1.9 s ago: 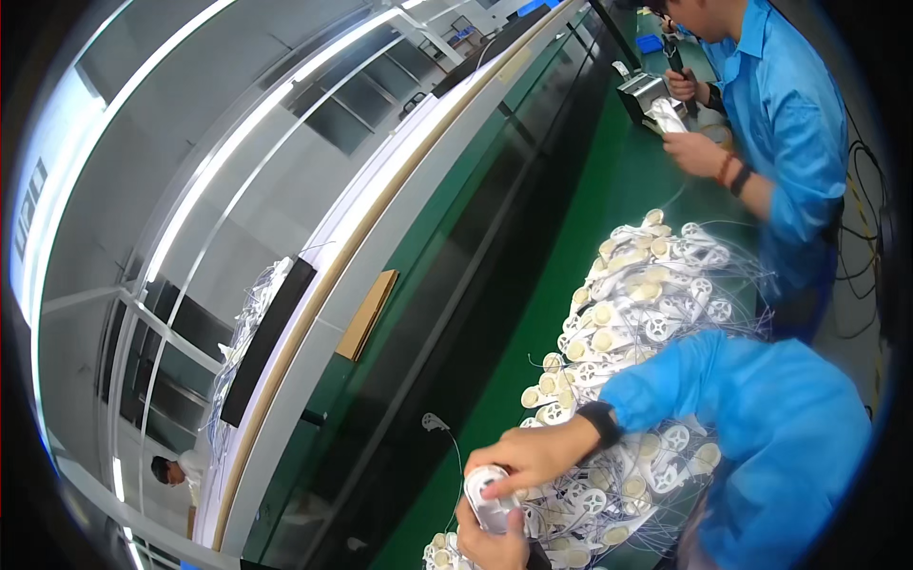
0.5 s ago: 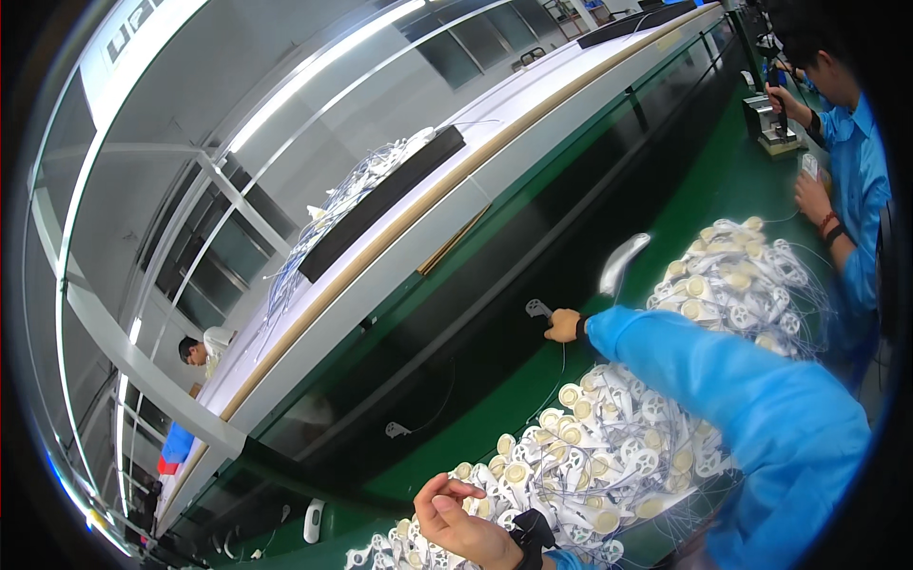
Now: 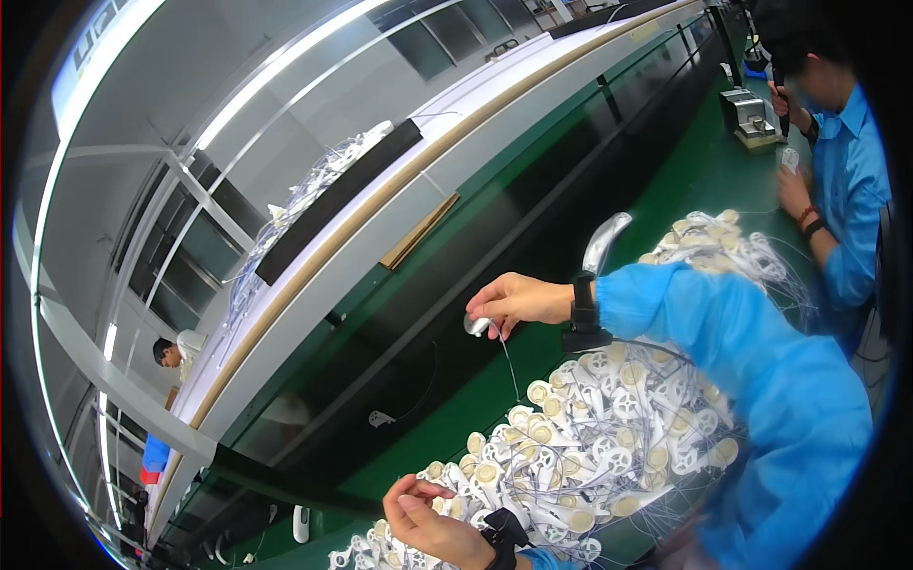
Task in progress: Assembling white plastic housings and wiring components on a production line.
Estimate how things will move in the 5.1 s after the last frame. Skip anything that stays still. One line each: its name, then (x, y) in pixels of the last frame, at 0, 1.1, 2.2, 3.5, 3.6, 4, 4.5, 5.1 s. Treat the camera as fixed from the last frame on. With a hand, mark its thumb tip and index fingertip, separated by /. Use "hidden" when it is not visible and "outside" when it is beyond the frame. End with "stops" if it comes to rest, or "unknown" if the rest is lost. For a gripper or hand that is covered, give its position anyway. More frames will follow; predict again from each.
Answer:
small white wired component: (379, 418) (379, 418) (379, 418) (474, 364) (476, 361) (486, 346) (418, 304) (657, 266)
white curved plastic housing: (301, 523) (301, 523) (301, 523) (301, 523) (301, 523) (301, 523) (301, 523) (419, 427)
left hand: (400, 494)/(415, 477) (415, 490)/(422, 479) (392, 515)/(404, 502) (432, 473)/(432, 469) (433, 473)/(433, 468) (455, 466)/(447, 461) (456, 456)/(451, 453) (409, 434)/(387, 435)
right hand: (477, 312)/(470, 317) (530, 391)/(515, 397) (501, 361)/(499, 353) (510, 332)/(518, 323) (509, 332)/(517, 323) (521, 327)/(520, 305) (468, 264)/(468, 251) (683, 239)/(650, 232)

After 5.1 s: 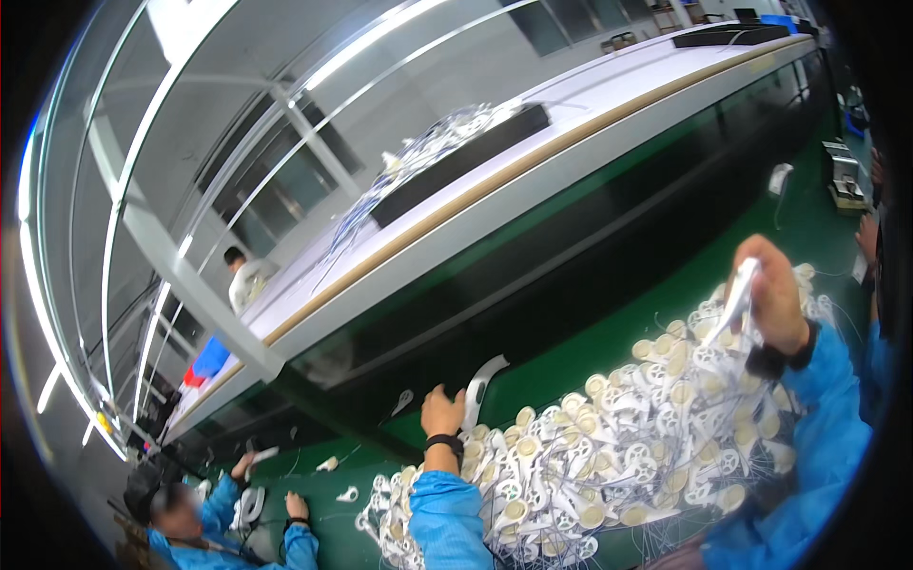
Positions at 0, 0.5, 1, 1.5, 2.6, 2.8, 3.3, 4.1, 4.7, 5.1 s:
small white wired component: (739, 292) (863, 243) (749, 297) (672, 413) (664, 362) (661, 365) (657, 368) (658, 369) (649, 381) (643, 394)
white curved plastic housing: (478, 388) (500, 368) (566, 332) (633, 413) (623, 380) (633, 385) (639, 392) (671, 383) (662, 392) (650, 405)
left hand: (466, 391)/(445, 387) (486, 392)/(479, 395) (519, 401)/(508, 399) (562, 459)/(531, 429) (567, 418)/(579, 406) (592, 433)/(584, 411) (609, 441)/(603, 425) (610, 442)/(608, 431) (607, 439)/(600, 427) (608, 442)/(594, 431)
right hand: (762, 280)/(737, 265) (753, 336)/(737, 317) (679, 336)/(656, 320) (637, 433)/(612, 430) (640, 388)/(632, 369) (637, 391)/(629, 368) (634, 392)/(622, 368) (634, 390)/(617, 362) (625, 405)/(614, 377) (623, 423)/(611, 402)

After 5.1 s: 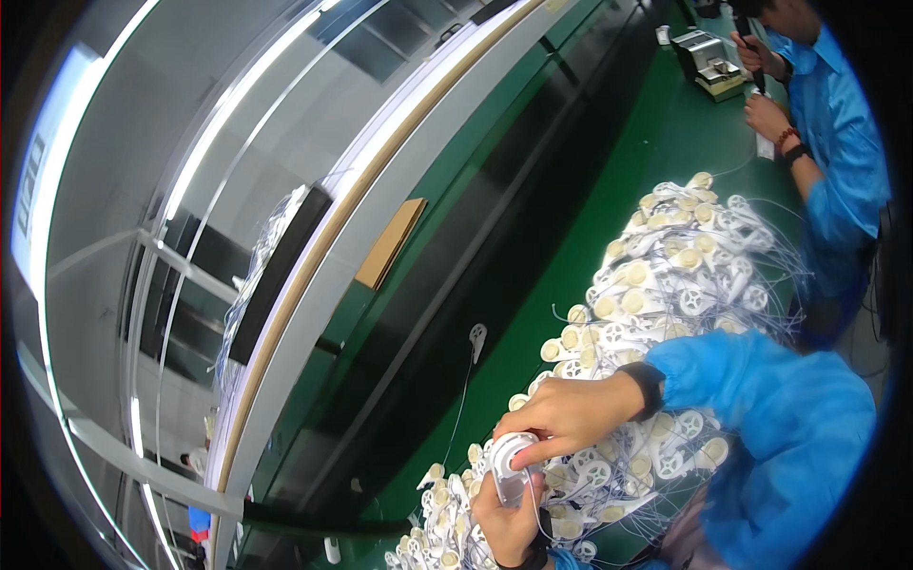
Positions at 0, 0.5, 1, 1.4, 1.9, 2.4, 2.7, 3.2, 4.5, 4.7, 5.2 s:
small white wired component: (514, 452) (521, 427) (499, 428) (482, 428) (462, 428) hidden hidden hidden hidden hidden hidden
white curved plastic housing: (511, 475) (414, 518) outside outside (315, 562) (414, 423) (425, 404) stops
small white wired component: (431, 475) (431, 475) (431, 475) (431, 475) (431, 475) (431, 475) (431, 475) (431, 475) (470, 341) (468, 396) (566, 471)
left hand: (535, 472)/(520, 464) (541, 450)/(522, 443) (521, 451)/(498, 448) (520, 453)/(499, 450) (487, 461)/(461, 452) (385, 524)/(381, 502) (384, 526)/(368, 505) (398, 514)/(391, 495) (406, 508)/(412, 495) (414, 502)/(418, 490) (581, 468)/(564, 444)
right hand: (521, 469)/(507, 447) (506, 456)/(501, 423) (458, 459)/(489, 424) (457, 446)/(494, 417) (464, 437)/(482, 431) (475, 319)/(487, 339) (526, 325)/(523, 322) (548, 315)/(543, 312) (522, 302)/(520, 292) (530, 346)/(519, 332) (595, 459)/(559, 462)

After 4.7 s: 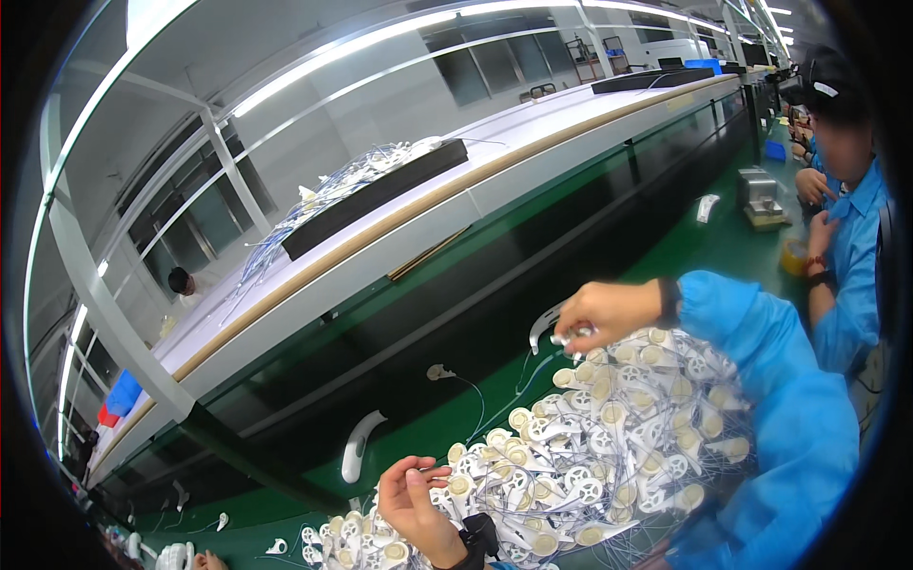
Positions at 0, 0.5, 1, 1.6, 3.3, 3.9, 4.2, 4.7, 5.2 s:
small white wired component: (573, 336) (633, 426) hidden hidden hidden hidden hidden hidden hidden
small white wired component: (438, 372) (438, 372) (438, 372) (438, 372) (550, 295) hidden hidden hidden hidden
white curved plastic housing: (357, 445) (357, 445) (357, 445) (357, 445) (357, 445) (357, 445) (357, 445) (537, 333) (508, 418)
left hand: (411, 469)/(415, 459) (580, 479)/(568, 454) (518, 511)/(513, 510) (464, 473)/(451, 471) (460, 471)/(441, 461) (452, 472)/(432, 464) (453, 476)/(432, 467) (454, 474)/(433, 464) (479, 464)/(446, 441)
right hand: (575, 350)/(566, 339) (636, 438)/(609, 432) (681, 465)/(641, 450) (724, 423)/(623, 449) (558, 318)/(562, 318) (572, 398)/(557, 408) (574, 452)/(552, 443) (538, 363)/(542, 354) (536, 376)/(514, 376)

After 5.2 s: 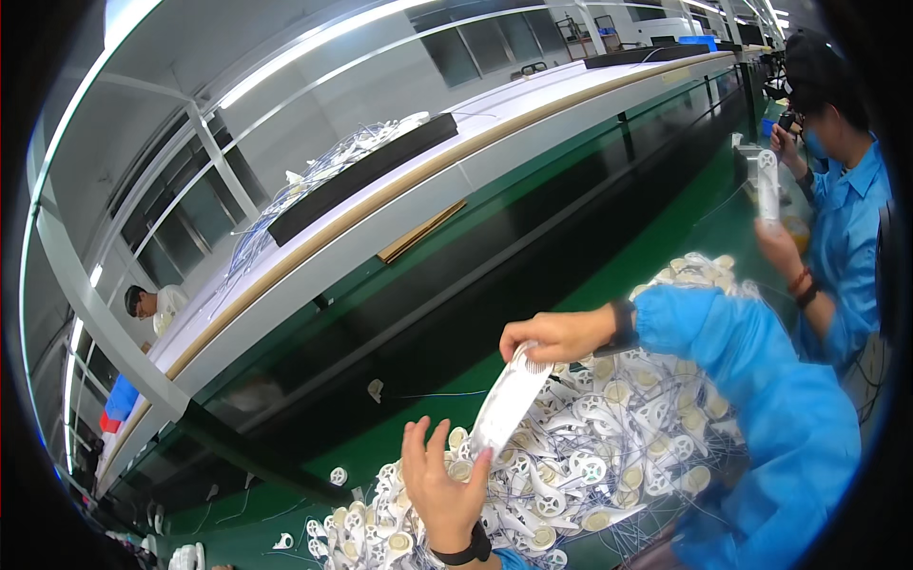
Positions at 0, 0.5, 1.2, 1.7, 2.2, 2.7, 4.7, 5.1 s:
white curved plastic housing: (509, 402) (424, 420) (351, 468) (442, 437) (437, 447) (446, 442) (467, 449) (462, 474)
small white wired component: hidden hidden (518, 412) (459, 386) (448, 401) (451, 405) (472, 404) (459, 401)
left hand: (480, 450)/(446, 428) (452, 445)/(438, 438) (383, 463)/(368, 455) (467, 448)/(443, 426) (471, 445)/(454, 430) (474, 442)/(460, 432) (493, 446)/(478, 442) (488, 447)/(474, 442)
right hand: (536, 356)/(514, 357) (487, 366)/(474, 368) (523, 414)/(525, 407) (475, 389)/(461, 376) (465, 407)/(451, 388) (470, 411)/(457, 391) (469, 425)/(457, 401) (421, 406)/(452, 394)

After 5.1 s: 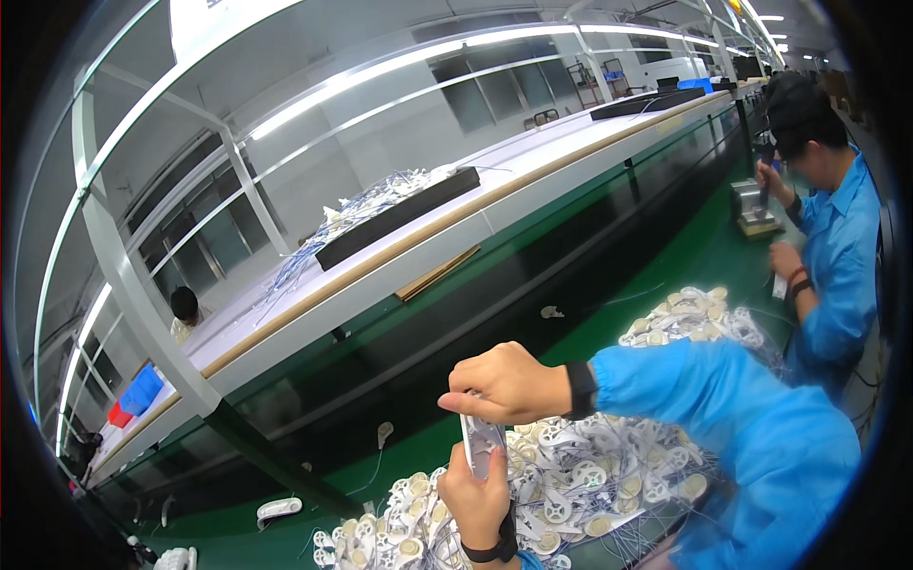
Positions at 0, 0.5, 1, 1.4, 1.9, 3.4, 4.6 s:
white curved plastic housing: (484, 439) (450, 438) (539, 239) (603, 237) stops
small white wired component: (475, 409) (441, 417) (521, 251) (617, 249) stops
small white wired component: (551, 312) (551, 312) (551, 312) (606, 225) (647, 198) (691, 324) hidden
left hand: (499, 450)/(487, 447) (470, 452)/(456, 448) (426, 364)/(411, 352) (516, 371)/(510, 367) (535, 416)/(531, 415) (487, 422)/(475, 422) (556, 389)/(553, 383)
right hand: (446, 403)/(470, 399) (470, 333)/(483, 346) (634, 301)/(630, 296) (640, 301)/(640, 295) (634, 267)/(634, 264) (696, 338)/(677, 341) (585, 346)/(572, 350)

